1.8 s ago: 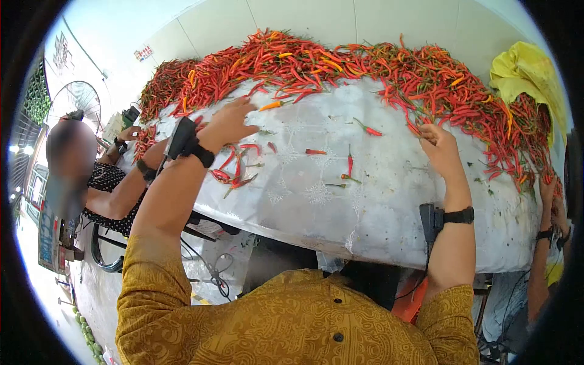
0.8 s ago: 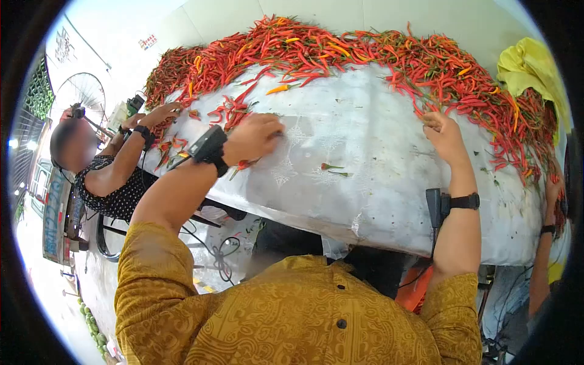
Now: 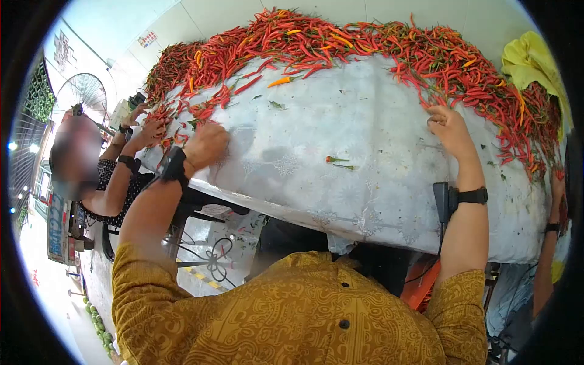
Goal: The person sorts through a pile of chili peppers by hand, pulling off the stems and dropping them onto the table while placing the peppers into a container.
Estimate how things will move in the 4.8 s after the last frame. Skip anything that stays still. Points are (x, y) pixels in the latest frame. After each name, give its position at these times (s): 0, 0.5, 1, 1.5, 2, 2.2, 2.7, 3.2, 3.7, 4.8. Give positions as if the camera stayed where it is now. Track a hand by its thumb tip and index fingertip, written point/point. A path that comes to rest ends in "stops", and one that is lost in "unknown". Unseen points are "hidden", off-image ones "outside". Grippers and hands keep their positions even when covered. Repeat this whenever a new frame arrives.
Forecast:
orange chili with green stem: (280, 81) (280, 81) (280, 81) (281, 84) (308, 120) (325, 154) (317, 147) (306, 135) (308, 135) (264, 51)
green stem with red end: (336, 160) (336, 160) (336, 160) (336, 160) (336, 160) (336, 160) (334, 159) (331, 158) (381, 248) hidden
small green stem scrap: hidden hidden (417, 98) (417, 98) (417, 98) (406, 103) (370, 118) hidden hidden hidden
left hand: (222, 146)/(227, 139) (277, 115)/(280, 108) (284, 100)/(286, 94) (285, 90)/(283, 81) (323, 129)/(323, 118) (336, 162)/(337, 149) (330, 150)/(327, 145) (322, 134)/(320, 137) (323, 135)/(320, 139) (290, 45)/(295, 54)
right hand: (430, 124)/(428, 110) (430, 125)/(428, 112) (430, 123)/(428, 110) (432, 121)/(430, 109) (426, 125)/(424, 106) (419, 117)/(417, 100) (382, 132)/(378, 120) (333, 164)/(340, 159) (379, 256)/(382, 248) (448, 111)/(446, 89)

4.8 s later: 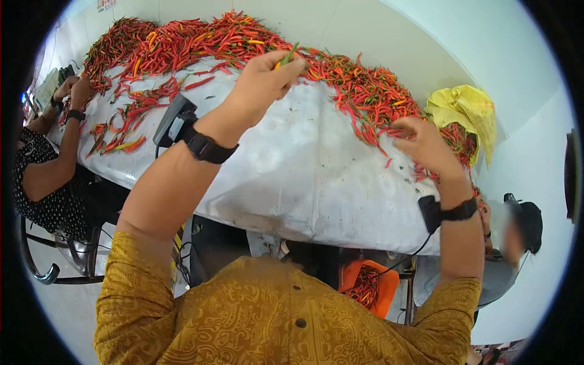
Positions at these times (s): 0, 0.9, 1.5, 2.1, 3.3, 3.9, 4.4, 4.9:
orange chili with green stem: (281, 63) (305, 114) (307, 114) (283, 93) (244, 108) (247, 110) stops
batch of mixed chili peppers: (372, 99) (364, 104) (365, 116) (321, 137) (302, 130) (316, 133) (301, 130) (321, 128)
left hand: (304, 67)/(303, 75) (316, 114)/(313, 118) (317, 115)/(313, 118) (295, 92)/(292, 97) (254, 107)/(251, 108) (256, 108)/(254, 111) (256, 108)/(254, 112) (261, 110)/(260, 115)
right hand: (395, 143)/(395, 127) (362, 83)/(371, 73) (354, 106)/(358, 91) (307, 135)/(311, 111) (293, 144)/(296, 115) (350, 142)/(354, 123) (320, 125)/(320, 107) (380, 113)/(382, 100)

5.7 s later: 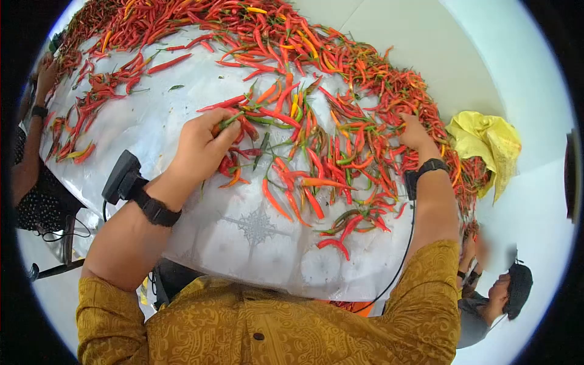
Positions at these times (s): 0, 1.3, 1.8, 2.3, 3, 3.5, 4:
batch of mixed chili peppers: (319, 155) (295, 150) (288, 143) (299, 140) (307, 156) (314, 161) (310, 163)
left hand: (236, 125)/(237, 125) (233, 122)/(231, 115) (235, 123)/(236, 116) (239, 123)/(236, 118) (239, 123)/(235, 116) stops
right hand: (401, 139)/(401, 114) (311, 170)/(313, 135) (261, 149)/(257, 114) (296, 106)/(302, 73) (275, 215)/(270, 170) (357, 197)/(366, 166) (342, 222)/(347, 187)

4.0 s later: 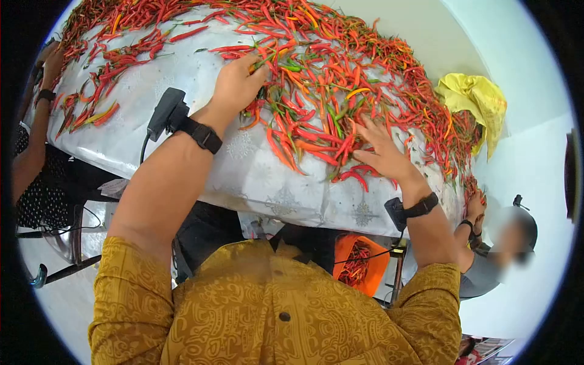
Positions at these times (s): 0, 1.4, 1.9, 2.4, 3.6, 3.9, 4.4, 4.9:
orange chili with green stem: (254, 68) (255, 66) (254, 67) (252, 65) (303, 112) (316, 125) (323, 91) (321, 105)
red chili with green stem: hidden hidden hidden hidden (352, 155) (350, 154) (362, 146) (364, 122)
left hand: (266, 68)/(260, 63) (267, 67)/(260, 68) (266, 69)/(261, 61) (266, 67)/(261, 62) (320, 143)/(324, 130) (316, 129)/(317, 120) (332, 101)/(337, 97) (328, 85)/(344, 97)
right hand: (358, 153)/(357, 124) (345, 142)/(338, 121) (363, 171)/(360, 153) (357, 123)/(356, 108) (384, 152)/(380, 139) (372, 152)/(369, 142) (379, 137)/(376, 130) (386, 128)/(384, 122)

